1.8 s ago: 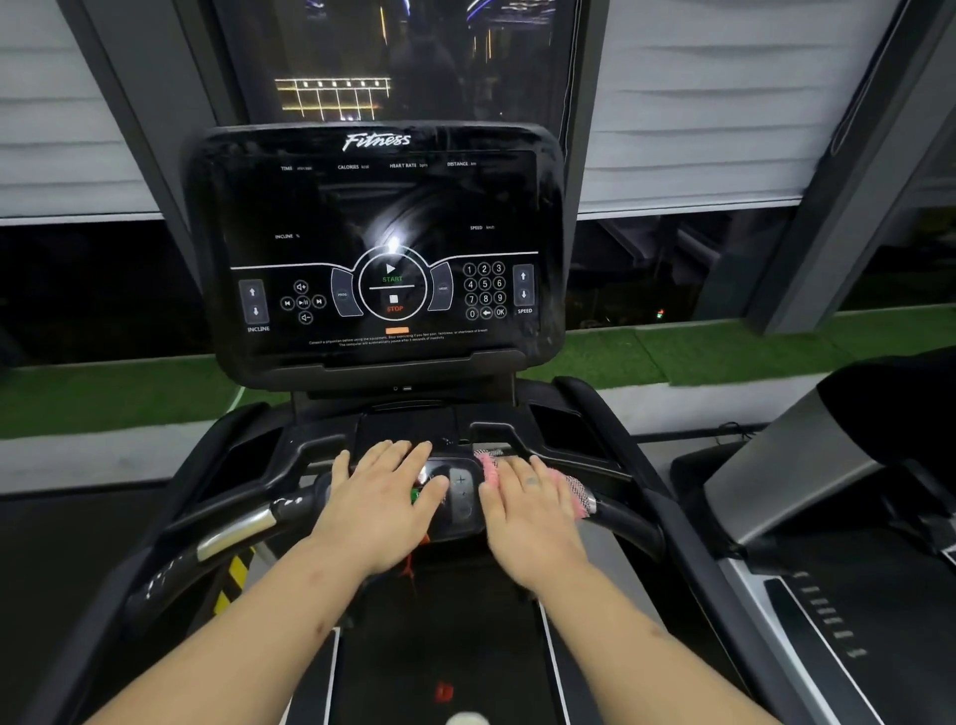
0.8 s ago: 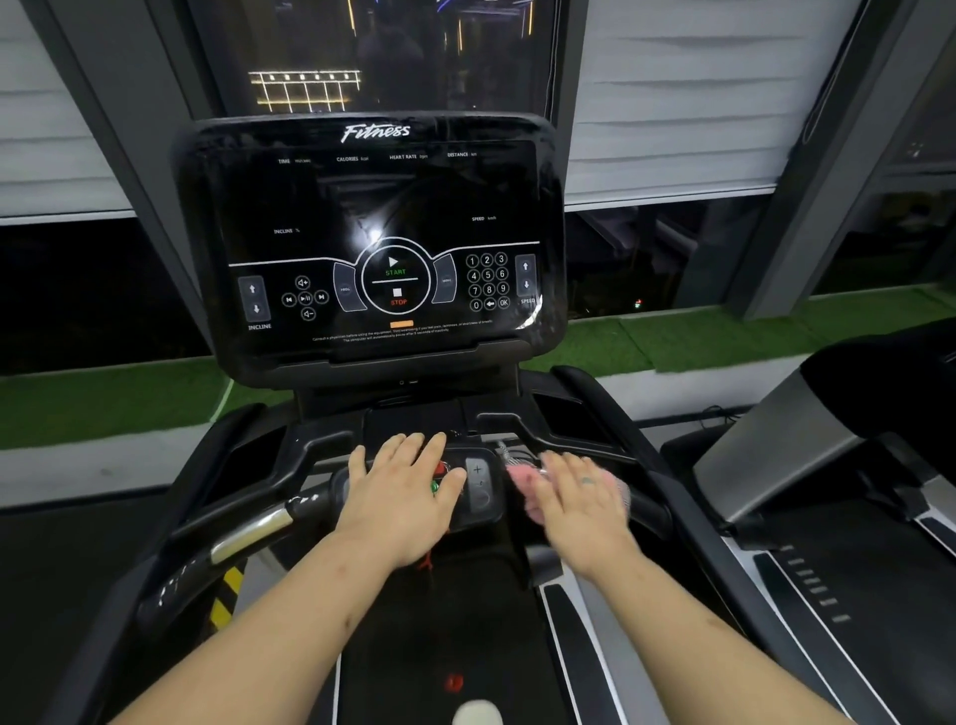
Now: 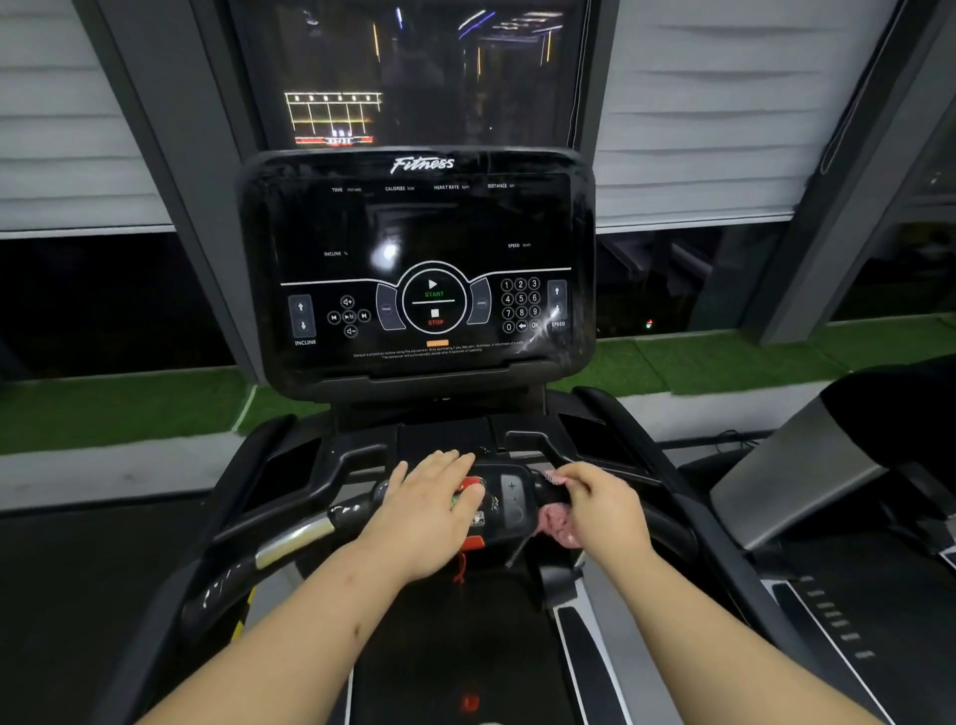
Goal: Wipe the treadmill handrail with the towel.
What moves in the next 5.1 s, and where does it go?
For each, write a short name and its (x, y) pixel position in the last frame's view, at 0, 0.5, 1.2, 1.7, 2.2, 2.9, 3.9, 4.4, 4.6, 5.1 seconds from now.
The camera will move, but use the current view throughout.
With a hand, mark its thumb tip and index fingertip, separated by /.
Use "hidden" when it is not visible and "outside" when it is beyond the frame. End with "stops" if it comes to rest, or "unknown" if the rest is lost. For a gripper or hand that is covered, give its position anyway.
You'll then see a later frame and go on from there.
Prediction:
pink towel: (557, 523) (508, 474) (464, 501) (414, 475) (403, 503) (487, 395) (445, 391) (463, 507) (465, 507) (456, 507)
left hand: (475, 481)/(471, 445) (506, 417)/(506, 412) (415, 374)/(432, 377) (411, 368)/(424, 381) (378, 401)/(389, 406) (402, 390)/(427, 389) (358, 351)/(365, 357) (376, 469)/(390, 477) (389, 469)/(410, 471) (409, 494)/(403, 459)
right hand: (574, 480)/(552, 477) (521, 401)/(501, 395) (509, 427)/(491, 429) (418, 475)/(419, 448) (454, 413)/(421, 402) (502, 351)/(478, 334) (524, 352)/(522, 353) (542, 470)/(533, 465) (535, 469)/(510, 469) (455, 538)/(454, 490)

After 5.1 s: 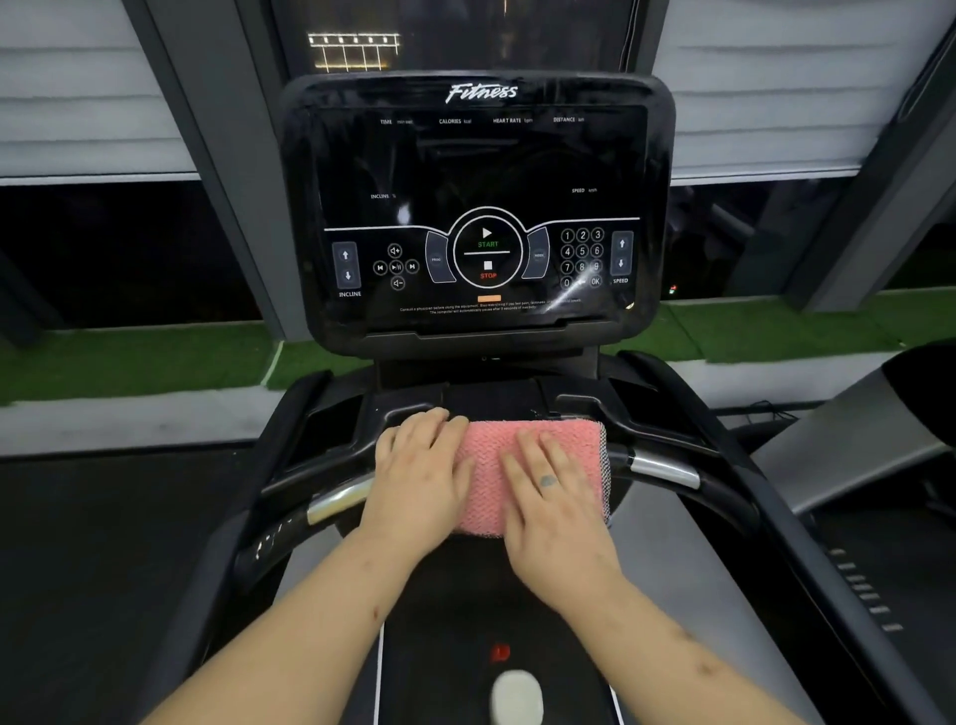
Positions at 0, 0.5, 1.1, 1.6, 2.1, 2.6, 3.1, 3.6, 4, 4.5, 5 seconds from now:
pink towel: (515, 471) (536, 476) (522, 483) (477, 489) (542, 477) (477, 489) (545, 473) (538, 497) (472, 502) (486, 519) (475, 483)
left hand: (467, 456)/(459, 419) (458, 460)/(442, 409) (400, 484)/(385, 448) stops
right hand: (515, 503)/(512, 454) (501, 514)/(530, 450) (496, 521)/(512, 453) (421, 533)/(441, 468) (501, 499)/(539, 444) (452, 527)/(466, 464) (527, 483)/(556, 430) (534, 539)/(546, 480) (444, 568)/(441, 482) (496, 582)/(489, 496) (452, 532)/(448, 460)

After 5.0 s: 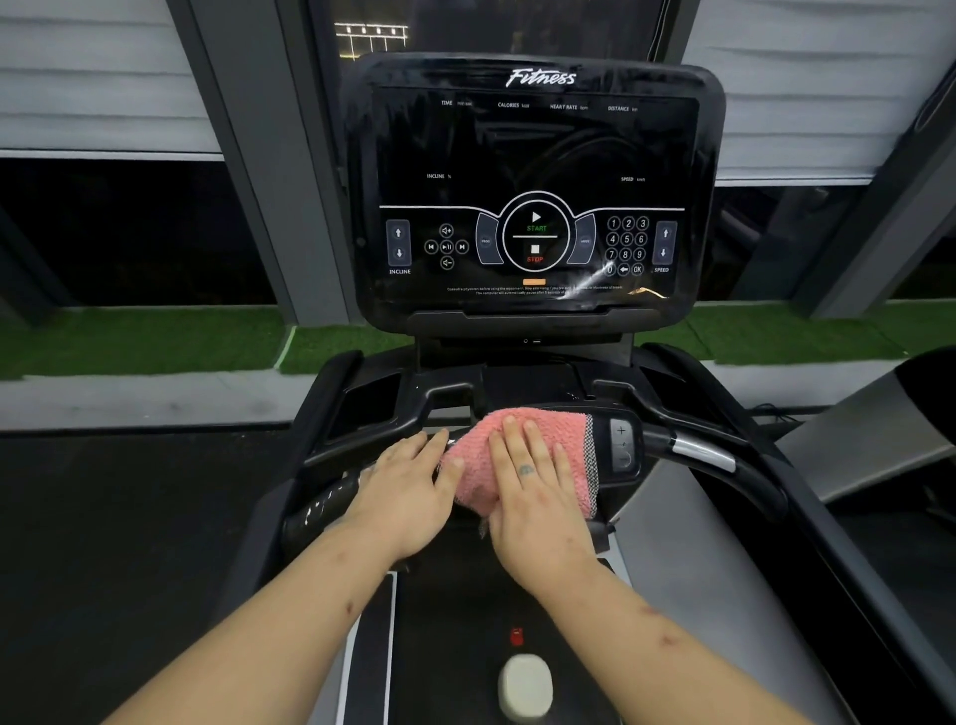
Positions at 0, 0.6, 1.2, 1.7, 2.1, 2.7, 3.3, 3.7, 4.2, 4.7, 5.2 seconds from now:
pink towel: (526, 456) (526, 460) (525, 485) (522, 499) (520, 488) (567, 497) (570, 496) (600, 483) (601, 472) (611, 464) (610, 474)
left hand: (457, 454)/(441, 425) (457, 456)/(440, 424) (457, 456)/(442, 423) (456, 457)/(440, 423) (457, 457)/(442, 424) (470, 448)/(449, 415) (515, 446)/(486, 393) stops
right hand: (502, 503)/(499, 433) (514, 512)/(494, 438) (522, 541)/(496, 470) (533, 568)/(507, 489) (501, 554)/(494, 465) (553, 557)/(554, 472) (568, 560)/(564, 473) (580, 536)/(597, 459) (586, 501)/(605, 440) (592, 493)/(606, 436) (588, 512)/(604, 454)

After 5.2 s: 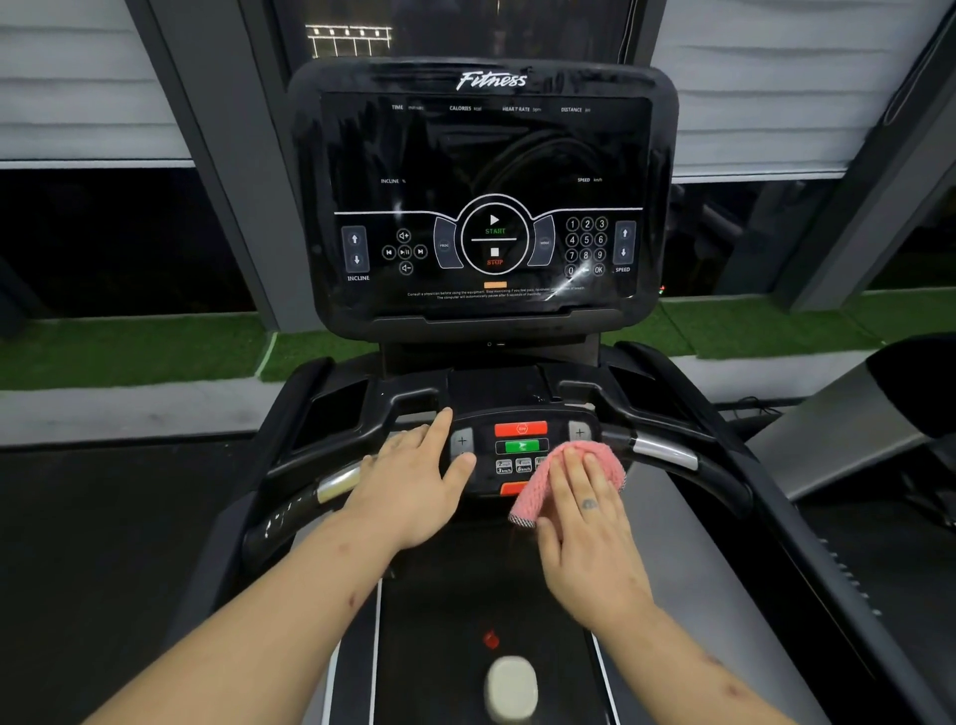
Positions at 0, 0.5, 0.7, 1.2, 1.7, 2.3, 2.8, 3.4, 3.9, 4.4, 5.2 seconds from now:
pink towel: (568, 477) (547, 442) (519, 437) (559, 438) (584, 462) (529, 502) (529, 502) (511, 492) (556, 494) (573, 452) (559, 451)
right hand: (547, 516)/(562, 457) (501, 468)/(493, 405) (468, 465)/(455, 404) (529, 450)/(528, 397) (574, 500)/(589, 442) (501, 550)/(511, 478) (534, 564)/(527, 481) (471, 557)/(474, 474) (539, 534)/(552, 467) (548, 475)/(562, 420) (518, 472)/(526, 415)

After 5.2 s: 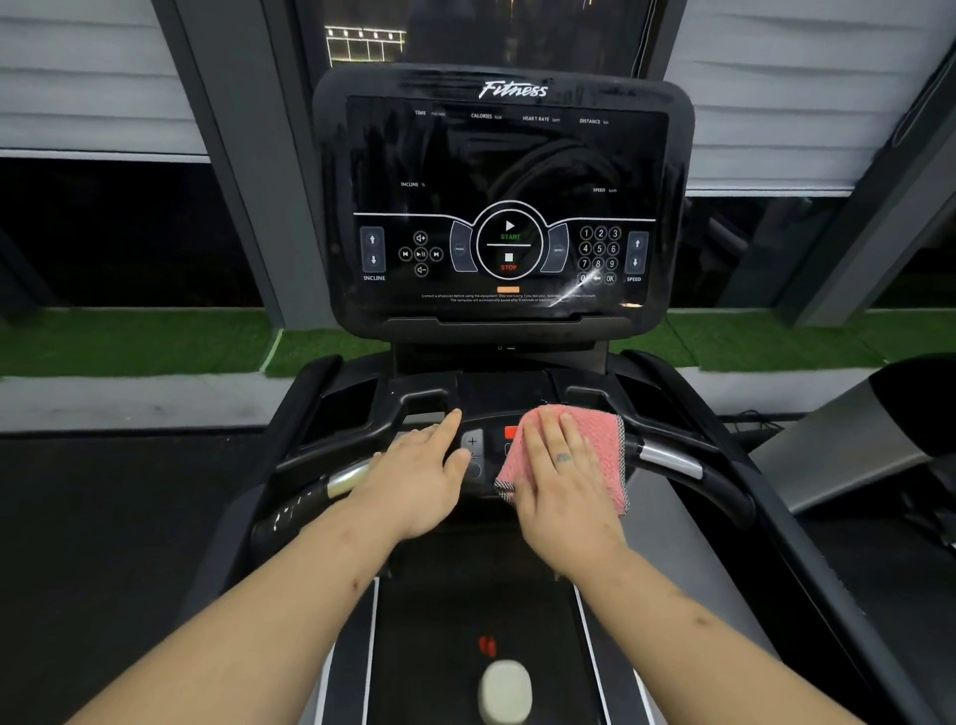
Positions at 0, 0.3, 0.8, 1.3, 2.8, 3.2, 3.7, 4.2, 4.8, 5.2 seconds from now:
pink towel: (568, 454) (544, 479) (518, 457) (503, 489) (498, 463) (526, 493) (526, 481) (509, 445) (555, 454) (512, 450)
left hand: (461, 446)/(453, 401) (465, 449)/(453, 401) (442, 457)/(431, 413) (440, 455)/(433, 426) stops
right hand: (526, 474)/(536, 418) (507, 517)/(513, 455) (465, 488)/(474, 426) (460, 551)/(466, 476) (452, 510)/(458, 442) (517, 531)/(518, 468) (481, 524)/(496, 458) (451, 458)/(460, 405) (559, 440)/(571, 407) (474, 448)/(482, 400)

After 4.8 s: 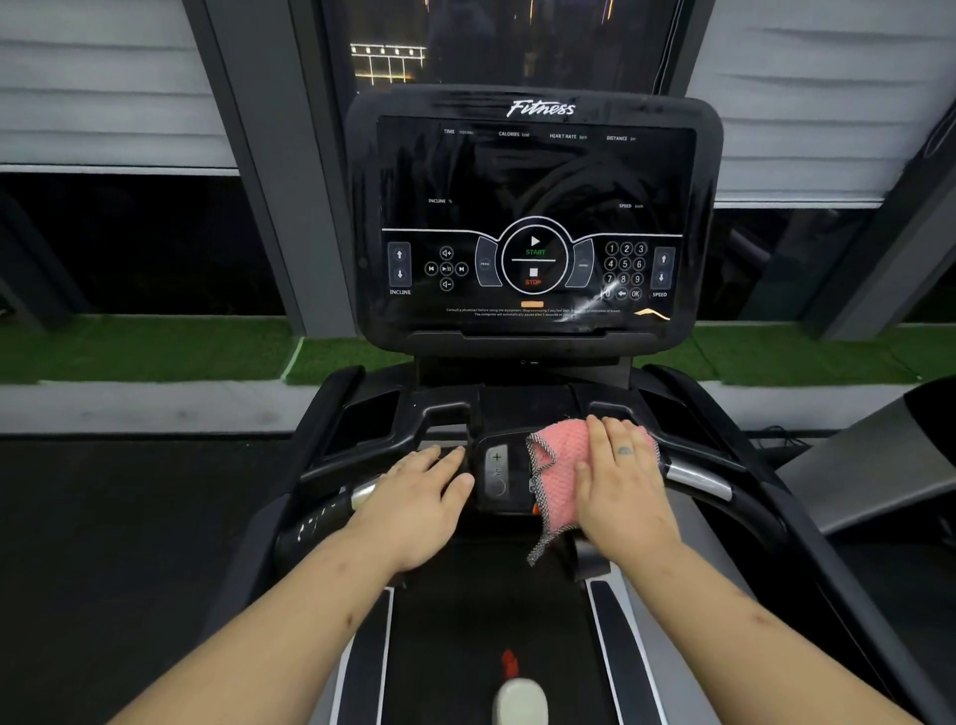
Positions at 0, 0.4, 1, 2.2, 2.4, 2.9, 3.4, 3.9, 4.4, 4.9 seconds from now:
pink towel: (580, 471) (537, 467) (564, 471) (530, 491) (528, 487) (572, 511) (541, 501) (529, 470) (515, 478) (491, 462)
left hand: (464, 472)/(457, 439) (466, 474)/(459, 446) (464, 473)/(457, 442) (472, 489)/(457, 444) (473, 488)/(458, 443) (471, 487)/(455, 441) (470, 487)/(456, 443) (469, 488)/(455, 445) (457, 489)/(448, 444) (375, 515)/(363, 468)
right hand: (584, 457)/(596, 424) (500, 464)/(506, 415) (555, 456)/(560, 415) (486, 524)/(501, 458) (482, 518)/(496, 452) (560, 555)/(567, 482) (497, 553)/(507, 480) (478, 492)/(489, 431) (474, 508)/(473, 451) (415, 492)/(418, 431)

